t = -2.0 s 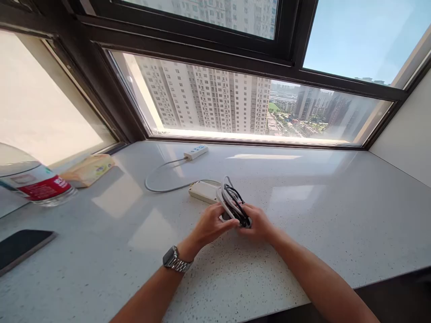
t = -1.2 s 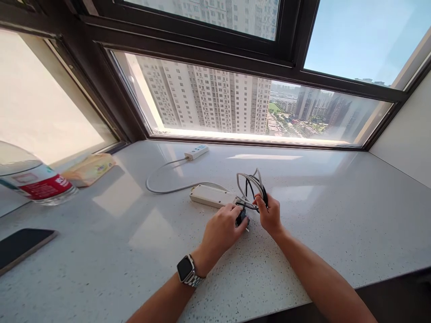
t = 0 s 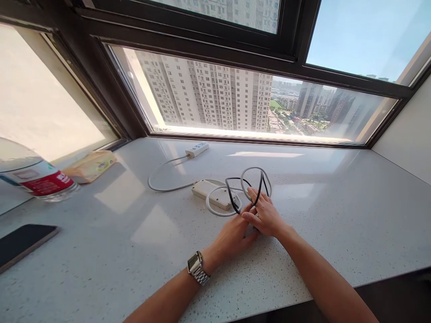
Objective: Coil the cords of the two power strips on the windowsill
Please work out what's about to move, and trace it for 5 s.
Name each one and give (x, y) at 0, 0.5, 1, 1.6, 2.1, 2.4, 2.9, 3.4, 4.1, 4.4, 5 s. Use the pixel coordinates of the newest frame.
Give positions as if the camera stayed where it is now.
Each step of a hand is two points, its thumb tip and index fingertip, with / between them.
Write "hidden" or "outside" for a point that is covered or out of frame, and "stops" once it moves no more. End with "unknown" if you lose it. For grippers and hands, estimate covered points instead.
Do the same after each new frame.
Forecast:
cream power strip with black cord: (211, 194) (206, 189) (204, 188) (205, 186) (203, 188) (203, 188) (199, 187) (200, 185) (210, 199) (214, 208) (211, 202)
left hand: (256, 231)/(265, 209) (251, 219)/(244, 193) (247, 214)/(245, 208) (214, 192)/(211, 185) (200, 191)/(192, 185) (205, 193)/(204, 201) (225, 195)/(223, 184) (218, 200)/(216, 189) (246, 227)/(256, 203) (263, 178)/(265, 180) unknown
right hand: (240, 215)/(244, 188) (251, 206)/(253, 199) (262, 213)/(257, 200) (305, 191)/(307, 184) (325, 193)/(325, 186) (318, 192)/(318, 189) (284, 214)/(279, 210) (267, 217)/(265, 211) (240, 256)/(245, 243) (245, 266)/(258, 249) (270, 233)/(287, 230)

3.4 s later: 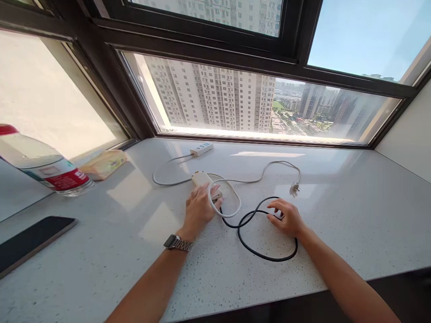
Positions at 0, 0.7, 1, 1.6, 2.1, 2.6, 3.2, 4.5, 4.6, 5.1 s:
cream power strip with black cord: (204, 183) (213, 197) (217, 205) (214, 200) (272, 206) (273, 205) (249, 200) (243, 216) (247, 217) (246, 228)
white power strip with grey cord: (201, 149) (201, 149) (204, 148) (203, 148) (202, 148) (201, 146) (192, 145) stops
left hand: (221, 198)/(219, 187) (247, 223)/(257, 201) (264, 177)/(266, 179) unknown
right hand: (268, 215)/(266, 209) (242, 251)/(246, 240) (246, 261)/(259, 245) (270, 231)/(288, 228) (342, 211)/(355, 224) (344, 211)/(353, 226) (278, 190)/(294, 200) (408, 160)/(419, 178) (366, 153)/(374, 168) (240, 216)/(246, 216)

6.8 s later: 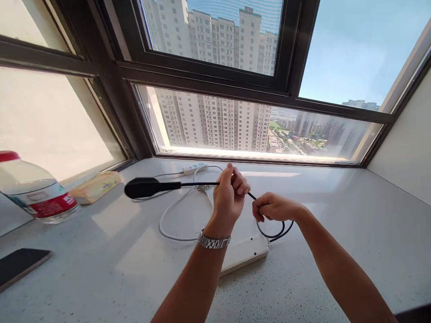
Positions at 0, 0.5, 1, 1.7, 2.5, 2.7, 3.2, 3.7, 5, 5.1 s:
cream power strip with black cord: (242, 255) (255, 257) (404, 270) (373, 250) (368, 247) (367, 247) (368, 247) (367, 247) (297, 212) (293, 209)
left hand: (232, 159)/(236, 174) (164, 170)/(173, 185) (163, 168)/(179, 183) (230, 161)/(231, 183) (273, 200)/(265, 205) (274, 205)/(268, 204) (283, 200)/(272, 208) (271, 187)/(255, 203) (274, 204)/(259, 213) (280, 216)/(267, 221)
right hand: (264, 214)/(261, 223) (332, 202)/(325, 196) (379, 198)/(375, 198) (267, 237)/(258, 224) (274, 214)/(277, 209) (273, 204)/(276, 205) (270, 197)/(271, 205) (254, 212)/(252, 225) (286, 217)/(288, 233) (290, 210)/(286, 226)

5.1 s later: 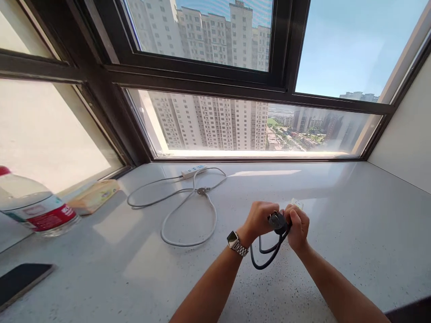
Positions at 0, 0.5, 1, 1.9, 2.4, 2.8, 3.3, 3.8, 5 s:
cream power strip with black cord: (295, 208) (290, 225) (290, 230) (271, 216) stops
left hand: (282, 215)/(270, 221) (284, 229)/(292, 225) (291, 233)/(292, 230) (263, 190)/(259, 204) (275, 196)/(258, 203) (270, 184)/(264, 201) (271, 184)/(268, 201) (273, 187)/(269, 204) (272, 186)/(263, 202)
right hand: (292, 209)/(289, 225) (301, 197)/(292, 207) (313, 196)/(298, 202) (267, 252)/(257, 243) (294, 207)/(291, 229) (293, 208)/(288, 229) (290, 210)/(285, 230) (288, 218)/(281, 236) (283, 224)/(272, 238)

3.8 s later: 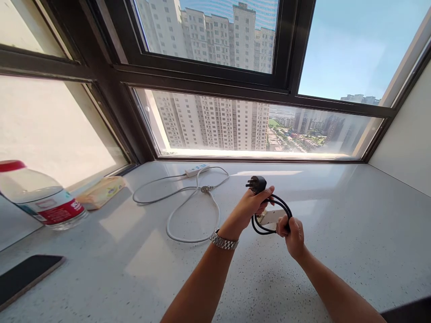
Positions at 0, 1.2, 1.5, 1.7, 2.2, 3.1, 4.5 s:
cream power strip with black cord: (272, 216) (272, 215) (273, 214) (271, 213) (269, 215) (289, 246) (376, 232)
left hand: (276, 186)/(272, 203) (275, 185)/(266, 200) (275, 188)/(259, 201) (271, 185)/(257, 197) (256, 177)/(242, 189) (262, 196)/(253, 214) (206, 196)/(204, 187)
right hand: (290, 217)/(283, 234) (285, 223)/(274, 236) (277, 229)/(264, 240) (288, 212)/(276, 211) (277, 218)/(278, 210) (278, 212)/(259, 227) (360, 197)/(362, 200)

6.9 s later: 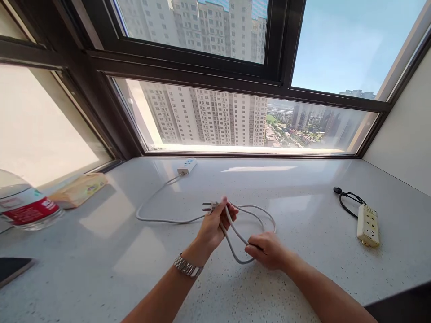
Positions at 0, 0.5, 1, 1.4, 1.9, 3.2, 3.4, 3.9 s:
white power strip with grey cord: (187, 167) (190, 170) (257, 182) (258, 180) (268, 191) (246, 299) (248, 299) (248, 305)
right hand: (245, 247)/(257, 254) (272, 219)/(286, 222) (262, 206)/(264, 219) (268, 212)/(243, 210) (249, 229)/(261, 234) (270, 199)/(253, 207) (272, 201)/(258, 205) (272, 199)/(261, 209)

